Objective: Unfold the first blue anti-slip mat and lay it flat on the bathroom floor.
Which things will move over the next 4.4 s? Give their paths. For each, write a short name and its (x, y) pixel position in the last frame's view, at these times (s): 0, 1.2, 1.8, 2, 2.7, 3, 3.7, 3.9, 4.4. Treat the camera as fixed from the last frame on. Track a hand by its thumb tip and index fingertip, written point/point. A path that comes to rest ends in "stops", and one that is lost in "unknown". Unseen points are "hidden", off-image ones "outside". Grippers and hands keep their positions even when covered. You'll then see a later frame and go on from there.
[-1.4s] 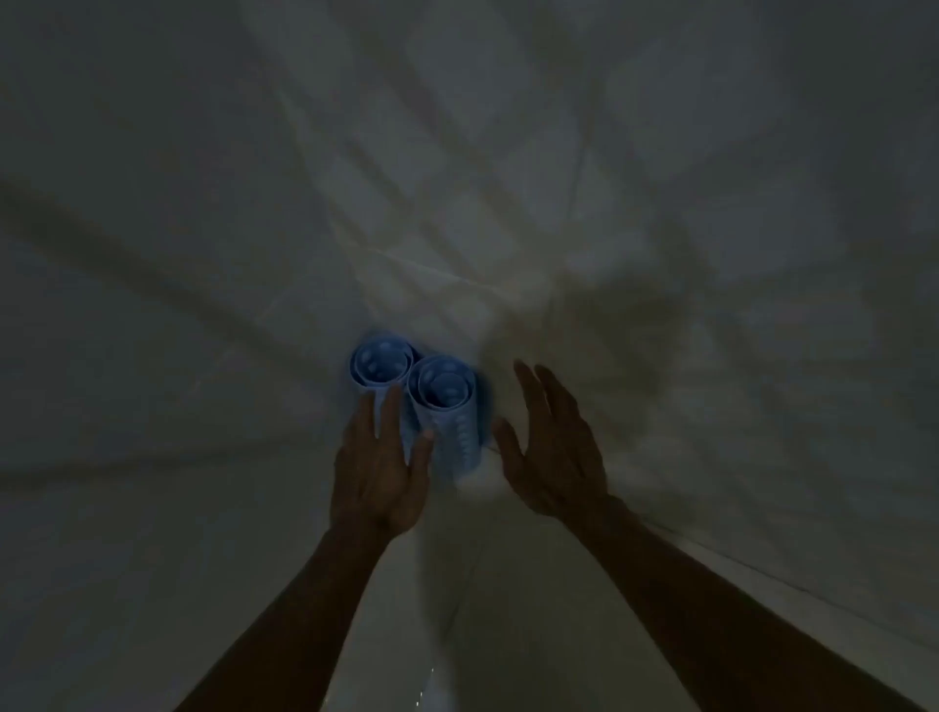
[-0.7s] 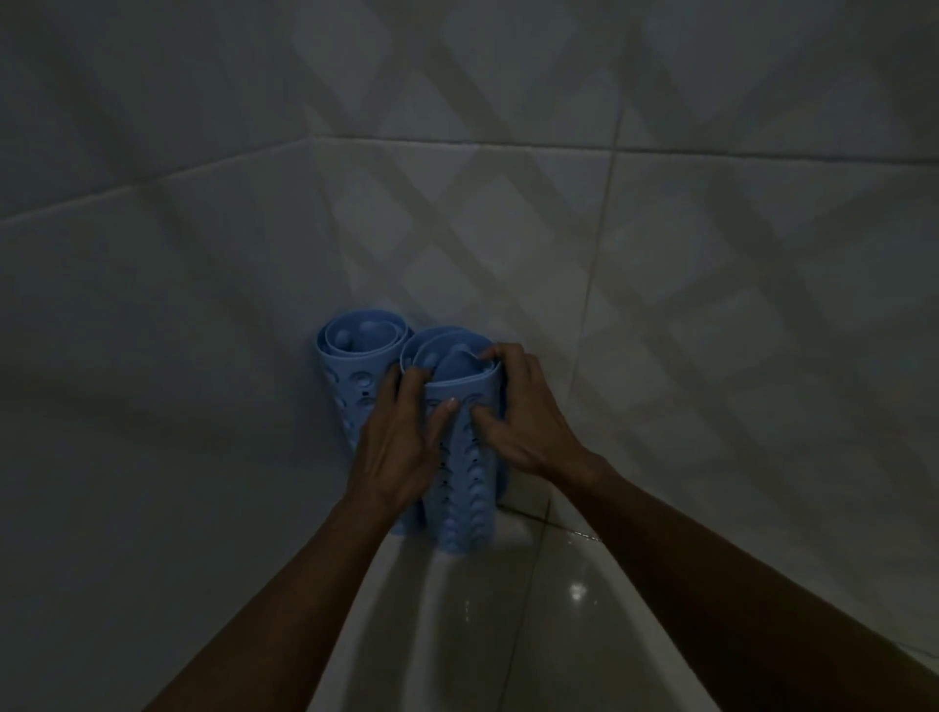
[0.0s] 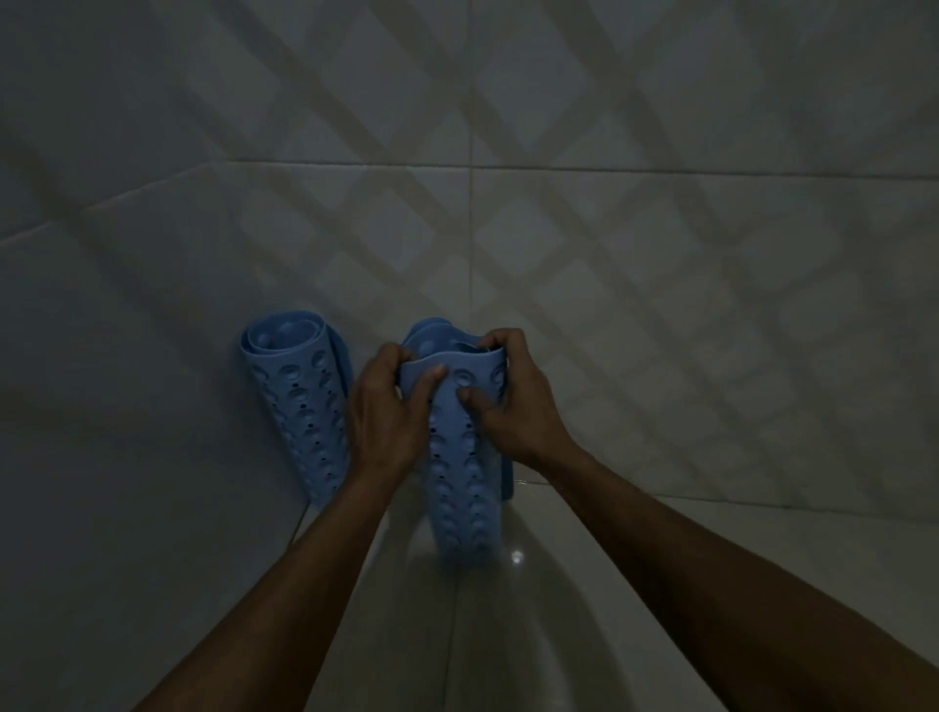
blue anti-slip mat: (458, 437) outside (930, 669) outside outside outside outside outside outside
left hand: (436, 361)/(412, 379) outside/(936, 561) outside/(864, 613) outside/(893, 654) outside outside/(933, 678) outside/(879, 710) outside outside
right hand: (462, 385)/(484, 351) outside outside outside outside outside outside/(932, 678) outside/(918, 671) outside/(856, 706)

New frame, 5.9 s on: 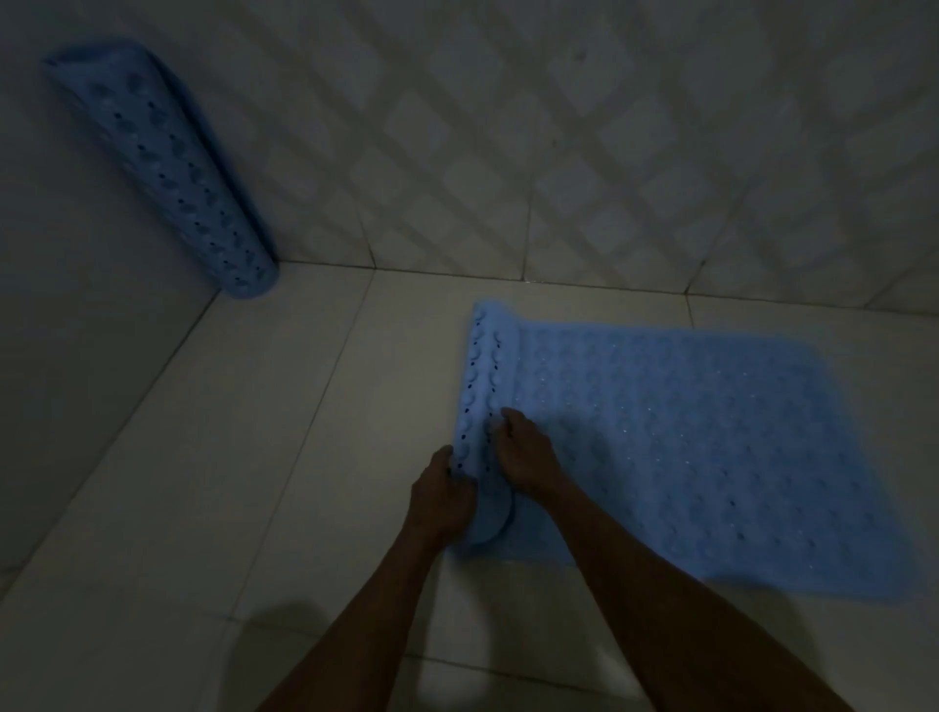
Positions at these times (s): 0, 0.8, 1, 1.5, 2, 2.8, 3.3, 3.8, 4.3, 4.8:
blue anti-slip mat: (668, 448) (630, 446) (627, 440) (612, 430) stops
left hand: (472, 475)/(451, 449) (430, 455)/(417, 427) (414, 439)/(400, 420) (462, 383)/(444, 351) (487, 368)/(475, 333) (490, 374)/(473, 343) (494, 423)/(479, 386) (606, 438)/(586, 395) (706, 456)/(691, 411) (719, 404)/(704, 361)
right hand: (495, 419)/(494, 422) (464, 401)/(463, 386) (478, 397)/(477, 379) (507, 375)/(525, 342) (513, 367)/(528, 337) (515, 374)/(527, 345) (523, 441)/(539, 403) (652, 450)/(674, 416) (757, 466)/(790, 439) (741, 411)/(772, 384)

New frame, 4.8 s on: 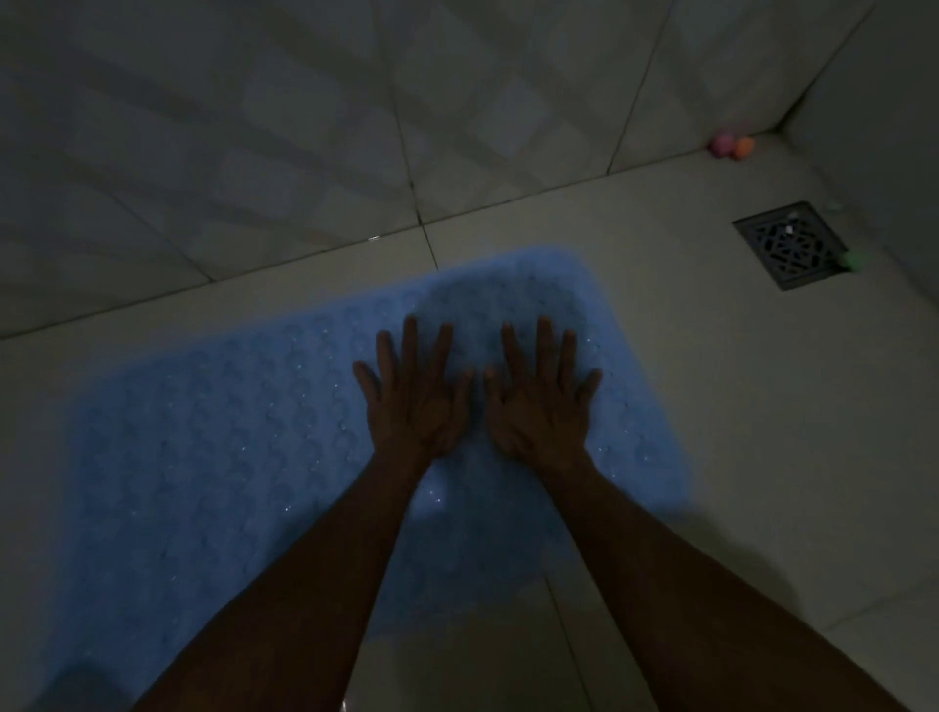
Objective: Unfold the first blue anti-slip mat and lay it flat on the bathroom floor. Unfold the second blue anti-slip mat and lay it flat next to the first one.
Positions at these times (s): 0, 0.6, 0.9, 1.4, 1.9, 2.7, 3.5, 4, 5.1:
blue anti-slip mat: outside outside outside outside outside outside outside outside (107, 263)
left hand: (467, 371)/(440, 321) (449, 341)/(424, 298) (448, 339)/(424, 297) (363, 451)/(342, 400) outside outside outside outside outside
right hand: (489, 372)/(515, 322) (480, 325)/(497, 283) (481, 322)/(492, 282) (414, 388)/(434, 348) outside outside outside outside unknown

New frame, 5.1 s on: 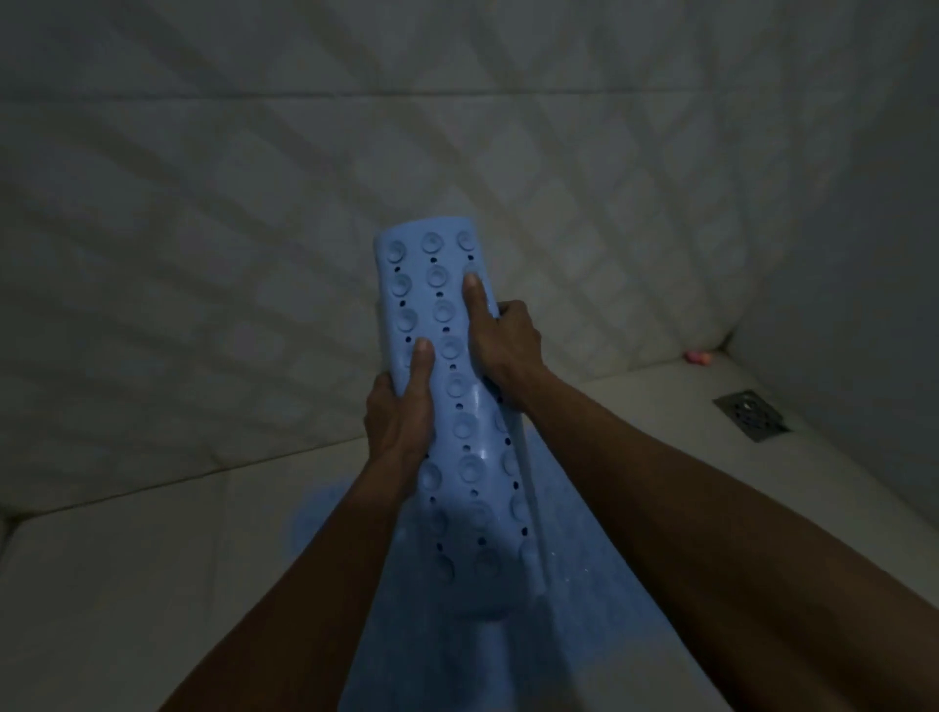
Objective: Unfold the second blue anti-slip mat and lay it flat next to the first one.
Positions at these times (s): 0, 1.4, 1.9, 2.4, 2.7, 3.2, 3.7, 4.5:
blue anti-slip mat: (458, 414) (633, 629) (705, 697) outside outside outside outside outside
left hand: (425, 334)/(426, 365) (610, 563)/(580, 590) (694, 642)/(640, 636) outside outside outside outside outside
right hand: (468, 271)/(476, 313) (666, 554)/(632, 566) (741, 648)/(696, 633) outside outside outside/(865, 704) outside outside

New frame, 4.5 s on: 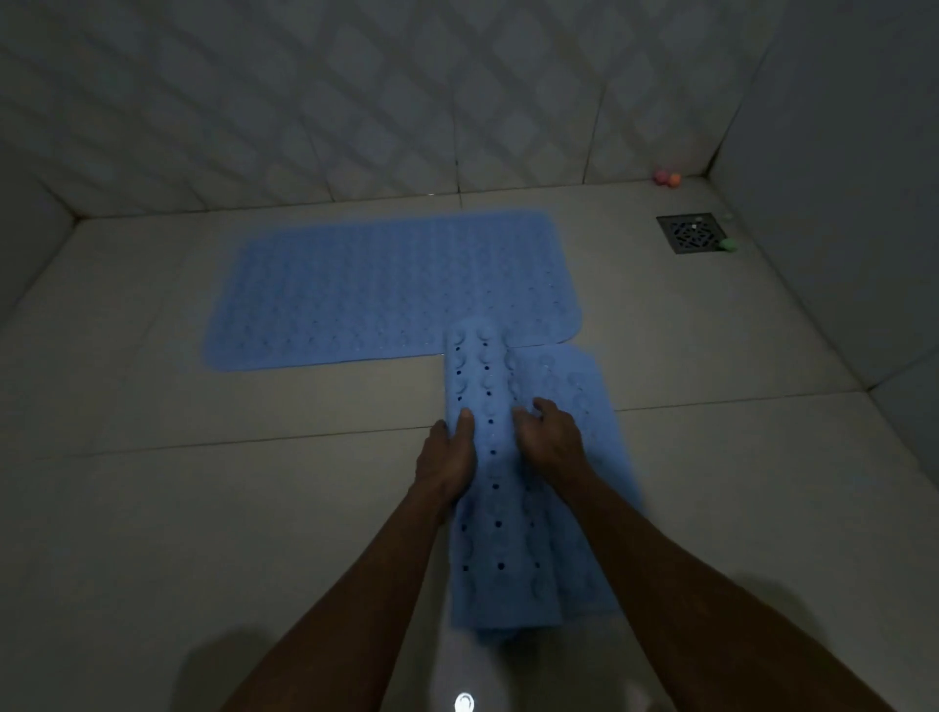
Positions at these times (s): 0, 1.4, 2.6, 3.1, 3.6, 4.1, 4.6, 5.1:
blue anti-slip mat: (521, 477) (439, 471) (383, 476) stops
left hand: (466, 405)/(444, 418) (241, 460)/(242, 478) (256, 419)/(235, 391) (258, 417)/(237, 390) (251, 498)/(229, 463) (250, 509)/(225, 473) (248, 507)/(224, 472) (452, 503)/(434, 456)
right hand: (513, 406)/(530, 401) (274, 444)/(292, 429) (277, 414)/(285, 376) (279, 413)/(288, 377) (277, 495)/(289, 445) (275, 503)/(290, 451) (276, 502)/(289, 453) (500, 497)/(519, 452)

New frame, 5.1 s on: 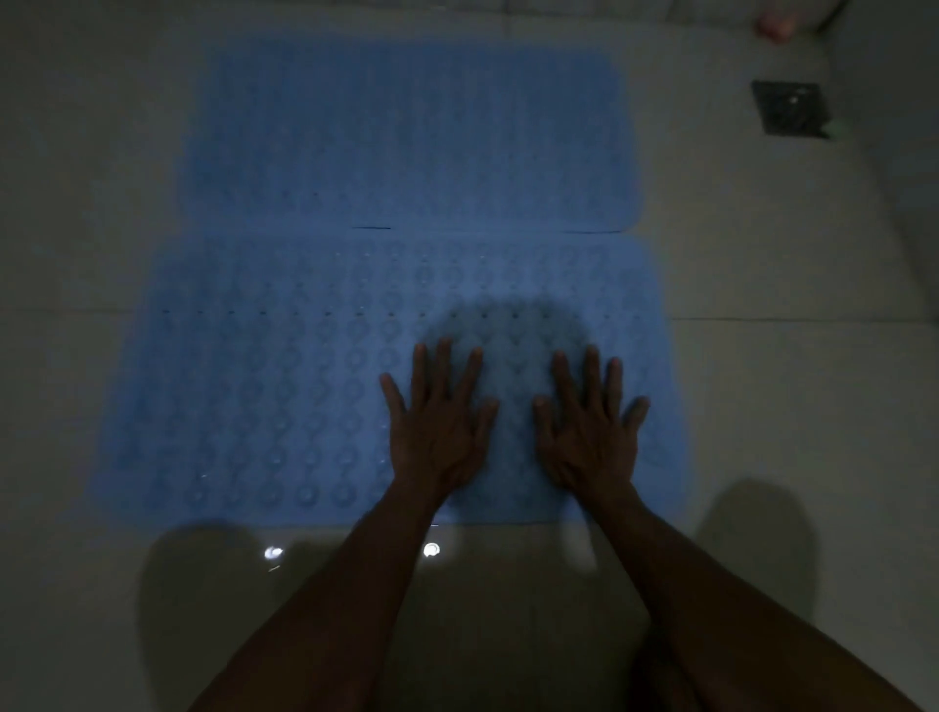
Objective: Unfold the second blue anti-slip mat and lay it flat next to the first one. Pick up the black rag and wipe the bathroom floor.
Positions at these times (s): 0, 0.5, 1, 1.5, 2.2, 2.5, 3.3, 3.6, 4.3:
left hand: (490, 402)/(471, 350) (522, 399)/(499, 348) (525, 329)/(496, 288) (526, 280)/(502, 236) (523, 279)/(500, 238) (521, 277)/(504, 235) outside unknown
right hand: (542, 401)/(567, 355) (553, 402)/(585, 356) (559, 319)/(587, 279) (557, 280)/(586, 242) (555, 279)/(583, 243) (555, 279)/(581, 241) outside unknown

